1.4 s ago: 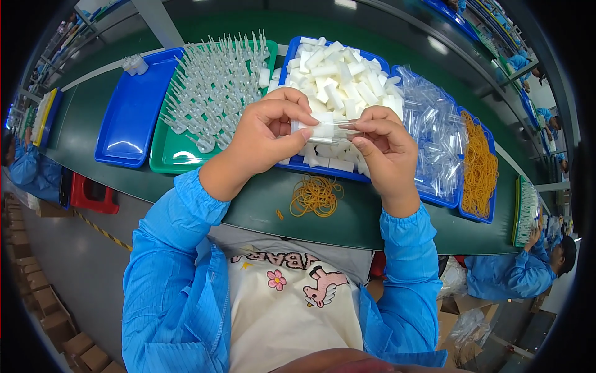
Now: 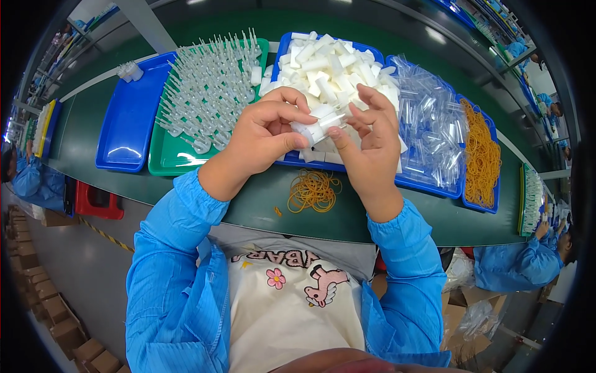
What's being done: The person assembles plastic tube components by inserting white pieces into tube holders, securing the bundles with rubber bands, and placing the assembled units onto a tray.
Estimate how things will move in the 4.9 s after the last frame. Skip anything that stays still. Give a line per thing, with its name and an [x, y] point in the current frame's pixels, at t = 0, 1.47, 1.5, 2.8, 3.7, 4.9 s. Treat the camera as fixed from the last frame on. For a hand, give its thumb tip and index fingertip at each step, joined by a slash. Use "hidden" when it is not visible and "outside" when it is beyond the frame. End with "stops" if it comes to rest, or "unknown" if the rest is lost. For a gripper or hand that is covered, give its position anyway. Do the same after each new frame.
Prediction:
pronged tube holder with white pieces: [319, 124] [313, 104] [312, 105] [324, 116] [327, 127] [323, 133]
clear plastic tube: hidden [396, 101] [387, 103] [356, 114] [345, 127] hidden
left hand: [306, 146]/[314, 123] [300, 117]/[305, 89] [299, 116]/[305, 89] [309, 135]/[319, 110] [312, 138]/[328, 120] [314, 166]/[316, 139]
right hand: [330, 132]/[350, 112] [416, 105]/[418, 90] [407, 108]/[408, 91] [373, 118]/[365, 115] [363, 125]/[357, 121] [321, 149]/[344, 118]

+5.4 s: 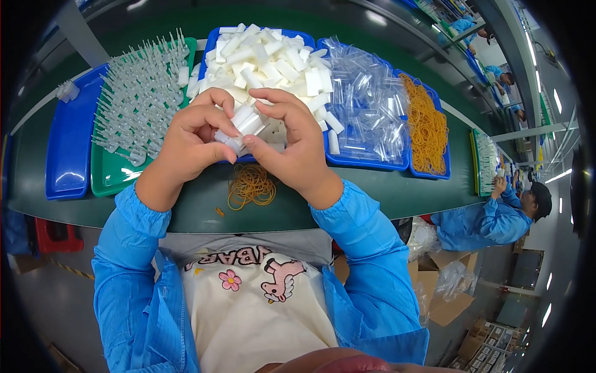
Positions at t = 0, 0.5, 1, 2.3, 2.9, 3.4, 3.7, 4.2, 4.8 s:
pronged tube holder with white pieces: [240, 128] [230, 89] [238, 96] [246, 112] [250, 116] [254, 115] [247, 122] [244, 107] [202, 146]
clear plastic tube: hidden hidden [376, 91] [287, 103] [279, 109] [278, 100] hidden hidden hidden
left hand: [235, 162]/[233, 135] [226, 112]/[225, 68] [230, 117]/[236, 79] [235, 132]/[245, 99] [235, 130]/[253, 108] [241, 138]/[254, 110] [241, 150]/[247, 122] [231, 127]/[244, 94] [230, 168]/[224, 140]
right hand: [249, 141]/[260, 109] [375, 119]/[370, 100] [368, 93]/[368, 82] [300, 114]/[307, 96] [297, 113]/[301, 94] [285, 112]/[292, 92] [265, 124]/[280, 98] [268, 112]/[276, 88] [265, 181]/[263, 174]

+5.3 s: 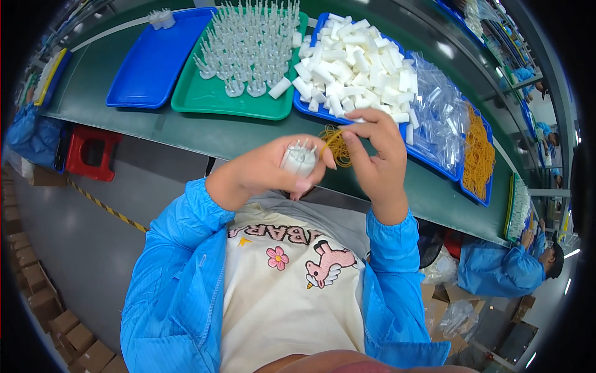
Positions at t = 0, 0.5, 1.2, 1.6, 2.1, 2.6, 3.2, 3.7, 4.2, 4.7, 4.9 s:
pronged tube holder with white pieces: [299, 159] [309, 206] [292, 200] [300, 190] [257, 165] [165, 34] [180, 17] stops
pronged tube holder: hidden hidden hidden hidden hidden hidden hidden hidden [210, 70] [179, 64] [200, 60]
yellow rubber band: [335, 133] [311, 202] hidden hidden [242, 172] hidden hidden hidden hidden hidden hidden
left hand: [312, 190]/[332, 157] [306, 228]/[319, 200] [295, 227]/[319, 186] [294, 201]/[324, 159] [265, 182]/[269, 135] [177, 32]/[174, 29] [185, 17]/[177, 6] [177, 38]/[176, 27] [207, 72]/[198, 69] [176, 64]/[183, 65] [192, 56]/[205, 53]
right hand: [347, 139]/[347, 134] [324, 183]/[319, 187] [319, 208]/[312, 181] [297, 205]/[301, 179] [332, 178]/[330, 153] [391, 140]/[394, 132] [370, 153]/[369, 150] [369, 154]/[369, 151] [365, 137]/[354, 124] [331, 88]/[328, 76] [335, 80]/[333, 73]

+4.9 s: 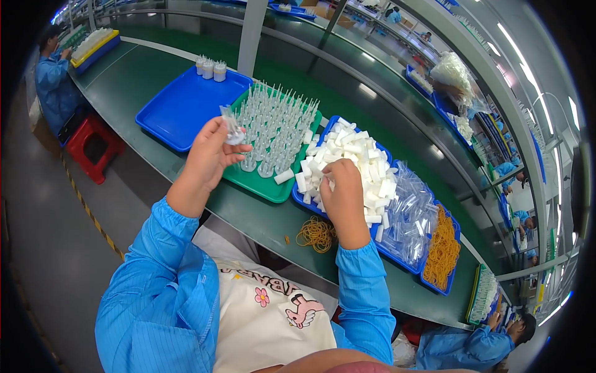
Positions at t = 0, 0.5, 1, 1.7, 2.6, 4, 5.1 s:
pronged tube holder: [232, 129] [346, 151] [346, 176] [345, 187] [343, 169] [344, 178] [340, 168]
white foam piece: hidden [380, 179] [380, 186] [347, 187] [344, 175] [345, 185] hidden
white foam piece: hidden hidden hidden hidden [384, 174] [362, 182] [344, 164]
left hand: [227, 123]/[237, 124] [337, 159]/[346, 132] [335, 184]/[343, 163] [331, 197]/[346, 177] [334, 170]/[342, 160] [334, 181]/[339, 166] [334, 168]/[336, 156]
right hand: [329, 179]/[329, 174] [387, 182]/[385, 177] [391, 186]/[386, 183] [357, 190]/[355, 190] [379, 185]/[383, 182] [368, 188]/[380, 177] [353, 191]/[362, 176]

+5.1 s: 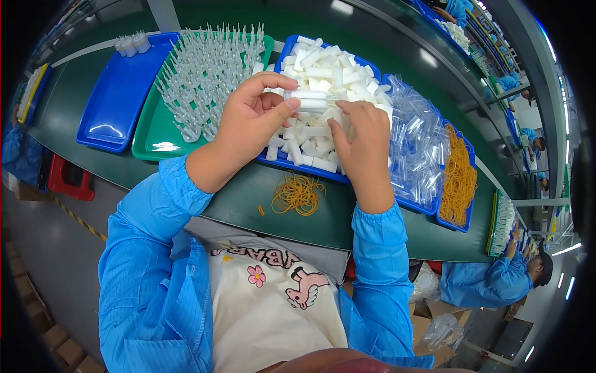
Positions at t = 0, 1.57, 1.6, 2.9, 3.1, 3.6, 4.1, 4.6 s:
pronged tube holder: [306, 102] [321, 119] [321, 119] [322, 129] [321, 131] [319, 132] [312, 111] [309, 109]
white foam piece: hidden [343, 115] [342, 116] [330, 124] [329, 126] [324, 128] hidden hidden
left hand: [297, 105]/[296, 88] [304, 128]/[314, 103] [305, 130]/[315, 105] [310, 144]/[323, 121] [310, 146]/[323, 124] [310, 147]/[322, 124] [300, 128]/[307, 107] [294, 120]/[298, 101]
right hand: [334, 125]/[341, 105] [349, 126]/[352, 114] [347, 127]/[351, 114] [337, 132]/[346, 122] [337, 133]/[345, 122] [334, 133]/[340, 123] [351, 127]/[361, 116] [337, 136]/[344, 122]

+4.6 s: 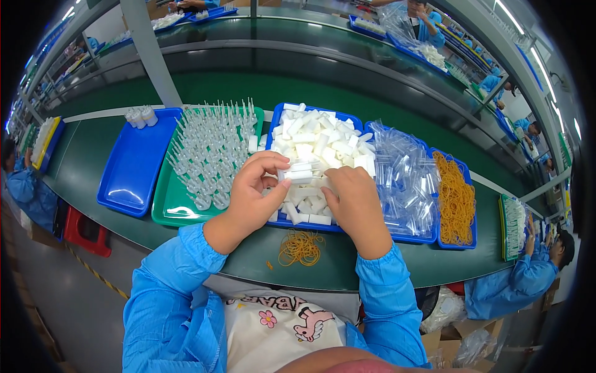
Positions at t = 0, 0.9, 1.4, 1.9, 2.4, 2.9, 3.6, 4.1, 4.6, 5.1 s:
pronged tube holder: [298, 173] [302, 173] [302, 173] [302, 177] [300, 176] [304, 181] [306, 179] [307, 184] [294, 167] [294, 166]
white foam piece: hidden [333, 165] [335, 165] [338, 166] [335, 167] [318, 175] [316, 176] [311, 180] hidden hidden
left hand: [287, 184]/[287, 168] [290, 185]/[293, 172] [290, 183]/[293, 164] [289, 187]/[292, 170] [286, 181]/[291, 163] [291, 189]/[298, 173] [293, 192]/[299, 171] [296, 197]/[303, 177] [287, 183]/[289, 158] [285, 178]/[283, 156]
right hand: [328, 191]/[331, 178] [336, 183]/[336, 174] [341, 177]/[343, 171] [343, 177]/[348, 165] [339, 178]/[344, 162] [324, 191]/[327, 173] [321, 192]/[324, 173] [317, 197]/[317, 180] [339, 177]/[342, 164] [333, 184]/[333, 174]

